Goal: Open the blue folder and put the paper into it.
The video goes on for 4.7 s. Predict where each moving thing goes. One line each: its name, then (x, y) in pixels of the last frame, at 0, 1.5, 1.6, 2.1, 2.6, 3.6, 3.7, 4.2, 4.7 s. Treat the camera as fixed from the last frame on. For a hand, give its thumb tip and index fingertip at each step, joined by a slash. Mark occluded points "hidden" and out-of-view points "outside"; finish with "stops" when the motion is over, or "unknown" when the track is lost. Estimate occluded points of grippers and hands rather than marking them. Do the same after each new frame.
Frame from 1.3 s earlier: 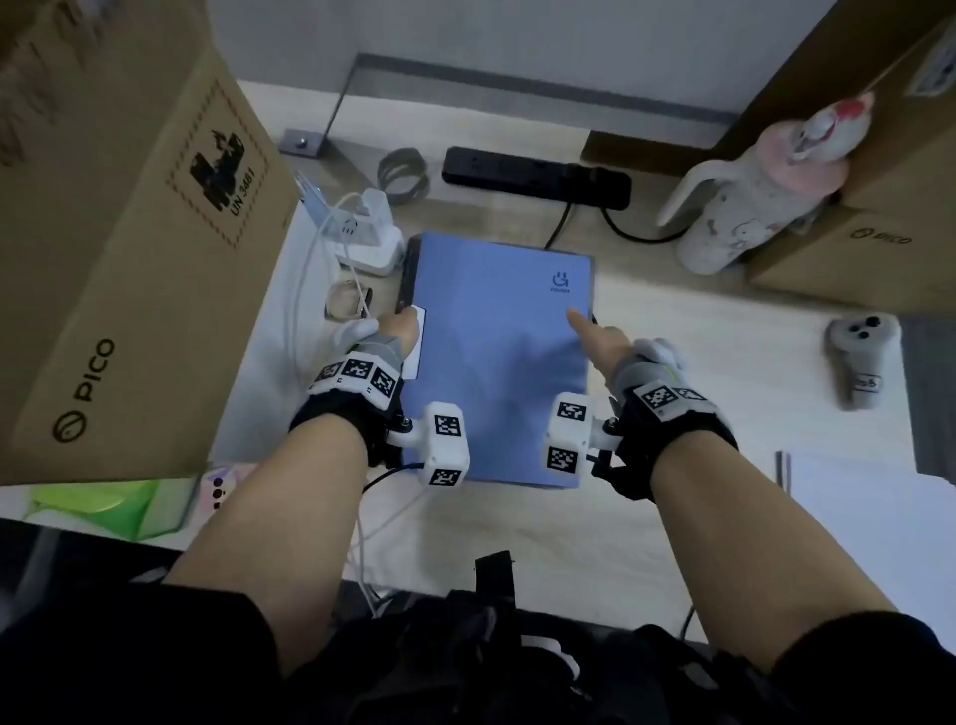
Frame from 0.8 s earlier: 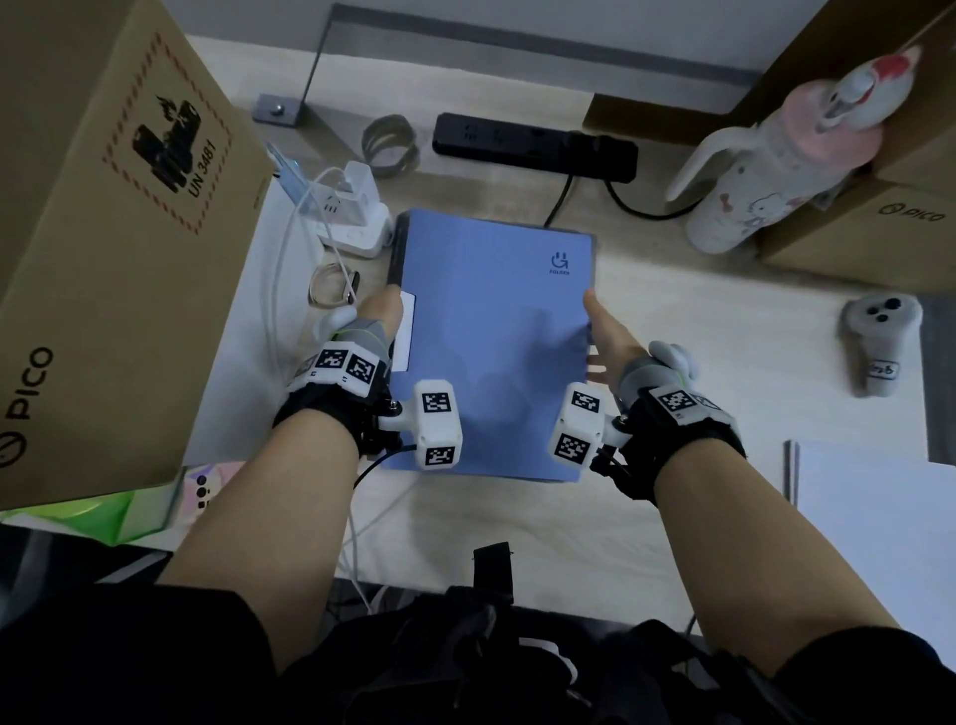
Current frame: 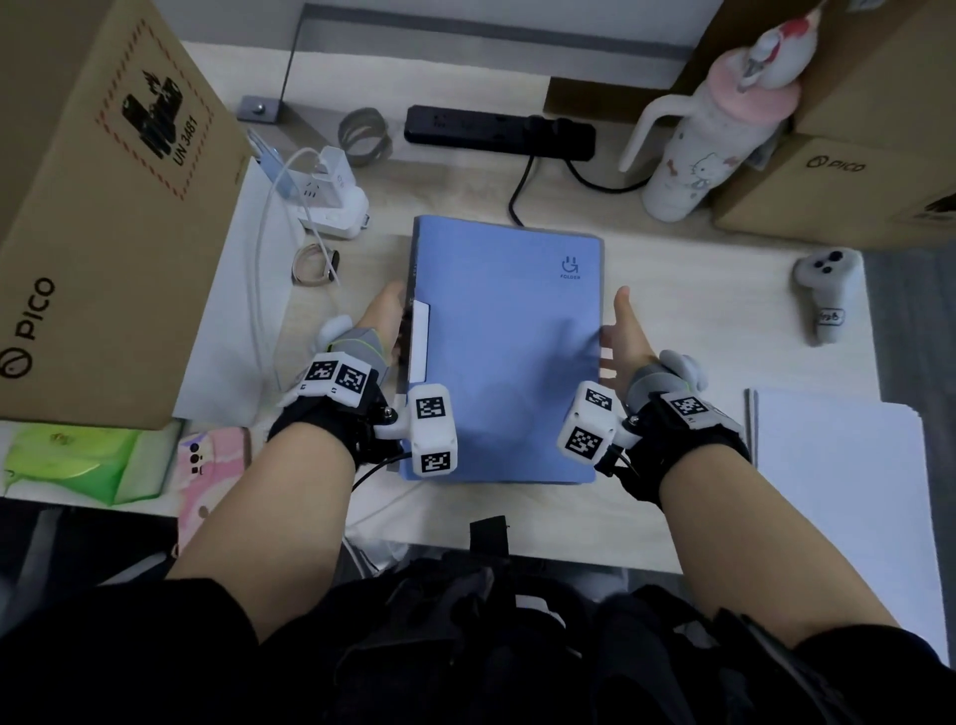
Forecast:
blue folder with white label tab: (505, 348) (628, 447) (629, 447) (627, 454) (660, 455) (659, 429) (659, 433) (671, 432) (689, 460)
left hand: (409, 284)/(411, 311) (553, 397)/(546, 404) (564, 406)/(552, 413) (565, 445)/(563, 429) (589, 460)/(580, 414) (523, 416)/(525, 404) (514, 407)/(516, 412) (538, 404)/(544, 415) (587, 450)/(579, 396)
right hand: (617, 281)/(596, 327) (703, 412)/(708, 430) (690, 423)/(707, 432) (658, 448)/(723, 431) (710, 452)/(781, 433) (748, 457)/(744, 455) (747, 462)/(746, 466) (755, 465)/(760, 469) (773, 483)/(774, 456)

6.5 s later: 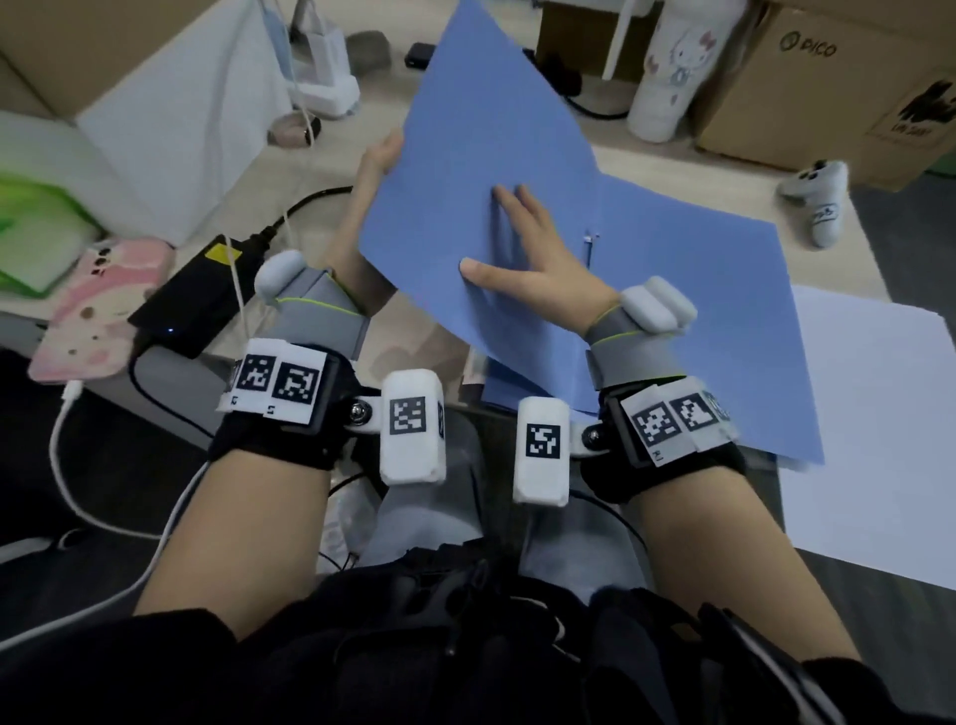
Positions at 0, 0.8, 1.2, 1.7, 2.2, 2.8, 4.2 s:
blue folder with white label tab: (586, 269) (586, 285) (596, 286) stops
white paper sheets: (881, 426) (881, 426) (881, 426) (881, 426) (881, 426) (881, 426) (913, 352)
left hand: (407, 152)/(471, 166) (524, 278)/(535, 218) (569, 336)/(548, 233) (567, 343)/(551, 236) (583, 330)/(574, 240) (776, 358)/(779, 321) (825, 354)/(845, 336)
right hand: (462, 263)/(500, 191) (529, 248)/(531, 219) (628, 281)/(629, 298) (604, 293)/(584, 261) (611, 299)/(596, 256) (876, 328)/(858, 328) outside

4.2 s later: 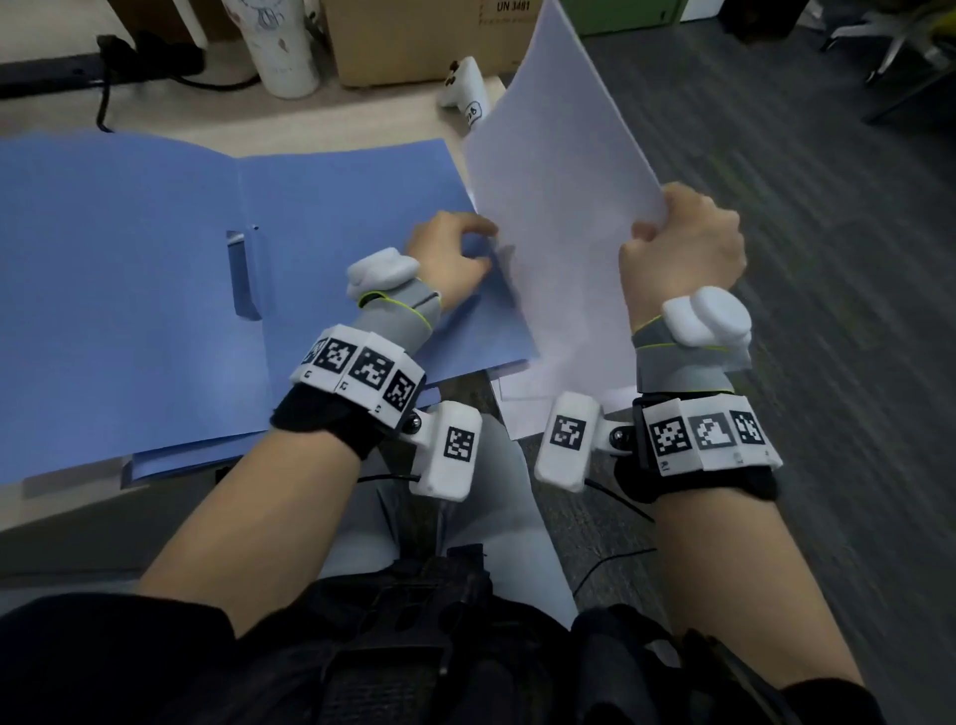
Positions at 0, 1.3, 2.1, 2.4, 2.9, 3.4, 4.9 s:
blue folder with white label tab: (254, 284) (254, 284) (254, 284) (254, 284) (254, 284) (254, 284) (177, 304)
white paper sheets: (565, 217) (382, 90) (360, 225) (353, 240) (334, 245) (335, 273) (136, 392)
left hand: (482, 256)/(497, 230) (238, 172)/(259, 199) (205, 258)/(228, 227) (209, 282)/(240, 243) (219, 289)/(256, 257) (238, 305)/(270, 289) outside
right hand: (654, 227)/(653, 212) (429, 173)/(444, 188) (408, 242)/(440, 239) (406, 261)/(441, 262) (409, 268)/(436, 267) (402, 270)/(458, 184) (152, 318)/(234, 330)

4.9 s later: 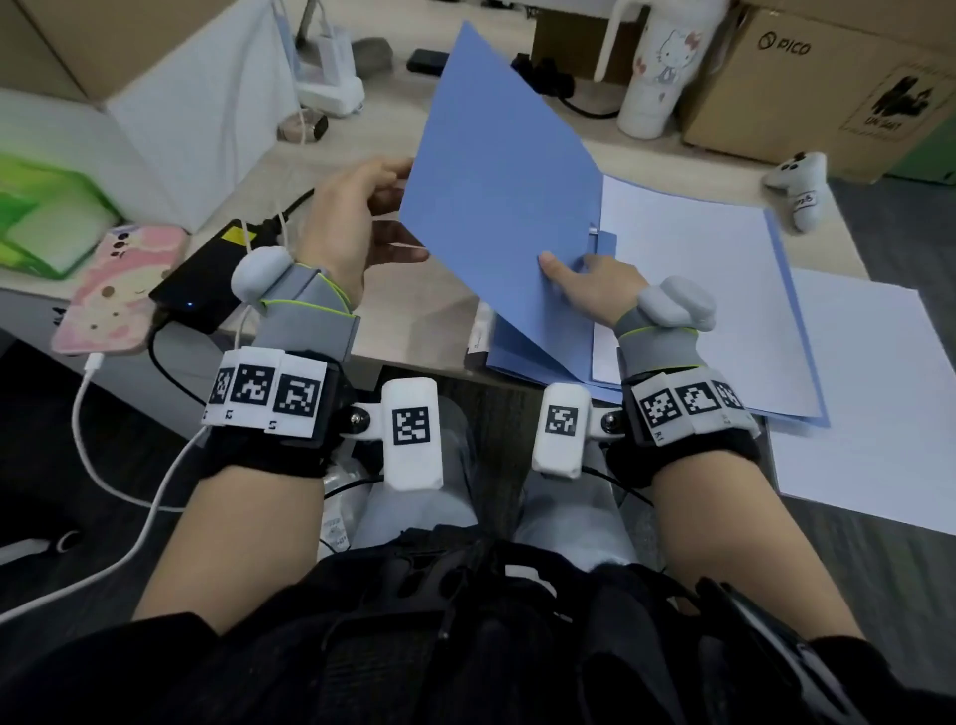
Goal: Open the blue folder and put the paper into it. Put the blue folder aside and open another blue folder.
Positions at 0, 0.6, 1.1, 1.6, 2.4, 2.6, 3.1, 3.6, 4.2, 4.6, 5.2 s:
blue folder with white label tab: (583, 254) (681, 232) (738, 275) (705, 293) (699, 288) (711, 270) (716, 241) (709, 241) (704, 236) (687, 222) (545, 208)
left hand: (393, 182)/(432, 177) (693, 194)/(692, 155) (731, 291)/(731, 263) (691, 305)/(691, 300) (680, 283)/(681, 281) (622, 210)/(635, 195) (550, 164)/(548, 181) (567, 192)/(572, 195) (557, 210)/(583, 209) (557, 206)/(594, 193) (434, 221)/(439, 216)
right hand: (542, 257)/(569, 292) (786, 86)/(769, 63) (938, 240)/(911, 215) (858, 346)/(848, 315) (769, 288)/(790, 288) (771, 271)/(797, 269) (777, 262)/(813, 251) (770, 268)/(795, 250) (763, 261)/(786, 247) (751, 250)/(769, 232) (619, 224)/(640, 196)

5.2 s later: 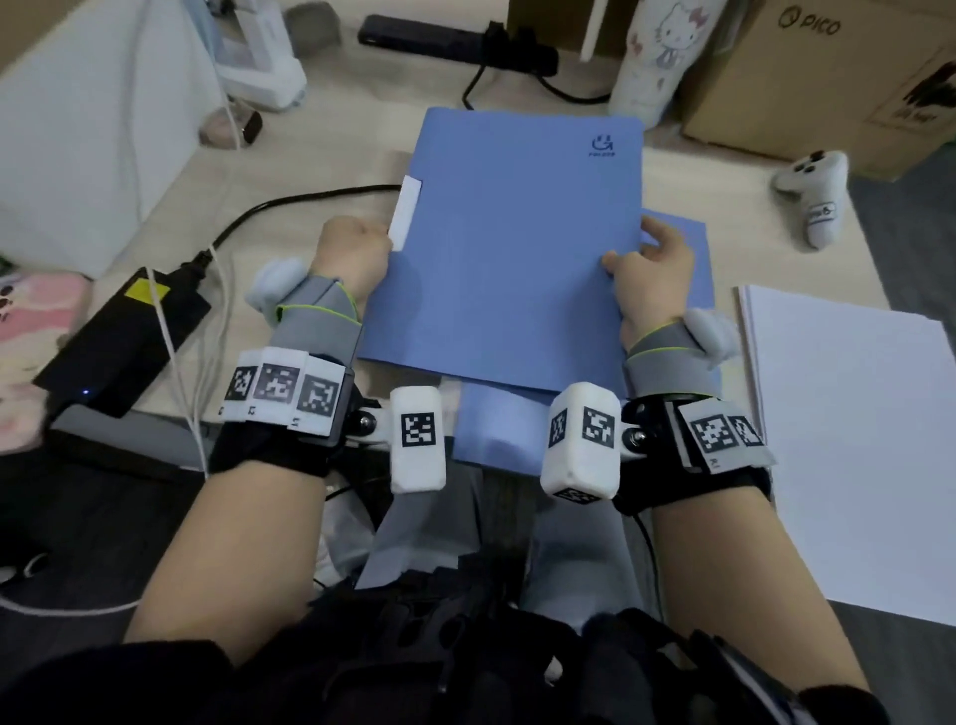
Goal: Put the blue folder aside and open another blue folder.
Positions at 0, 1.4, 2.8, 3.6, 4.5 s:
blue folder with white label tab: (511, 247) (382, 161) (376, 166) stops
blue folder with white label tab: (515, 422) (515, 422) (603, 359) (724, 351) (736, 337)
left hand: (381, 258)/(386, 251) (273, 164)/(274, 151) (497, 291)/(474, 303) (519, 243)/(507, 200) (504, 243)/(510, 189)
right hand: (598, 260)/(623, 221) (422, 178)/(477, 152) (555, 328)/(627, 270) (667, 264)/(766, 244) (767, 281)/(789, 247)

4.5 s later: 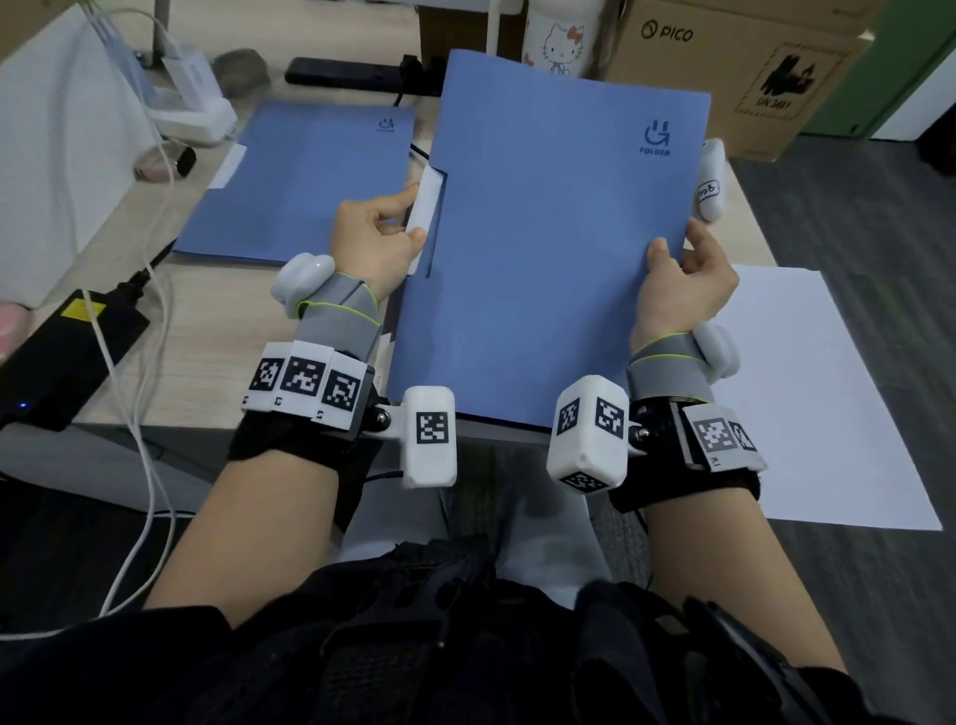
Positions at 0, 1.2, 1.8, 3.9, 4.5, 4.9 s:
blue folder with white label tab: (550, 247) (553, 269) (564, 275) (475, 296) (485, 302) (484, 303)
left hand: (421, 234)/(423, 187) (417, 200)/(430, 217) (469, 257)/(476, 221) (222, 201)/(256, 218) (307, 289)/(304, 249) (428, 315)/(413, 253)
right hand: (656, 245)/(670, 215) (658, 263)/(677, 227) (666, 285)/(672, 239) (334, 288)/(372, 229) (360, 311)/(380, 270) (456, 256)/(454, 236)

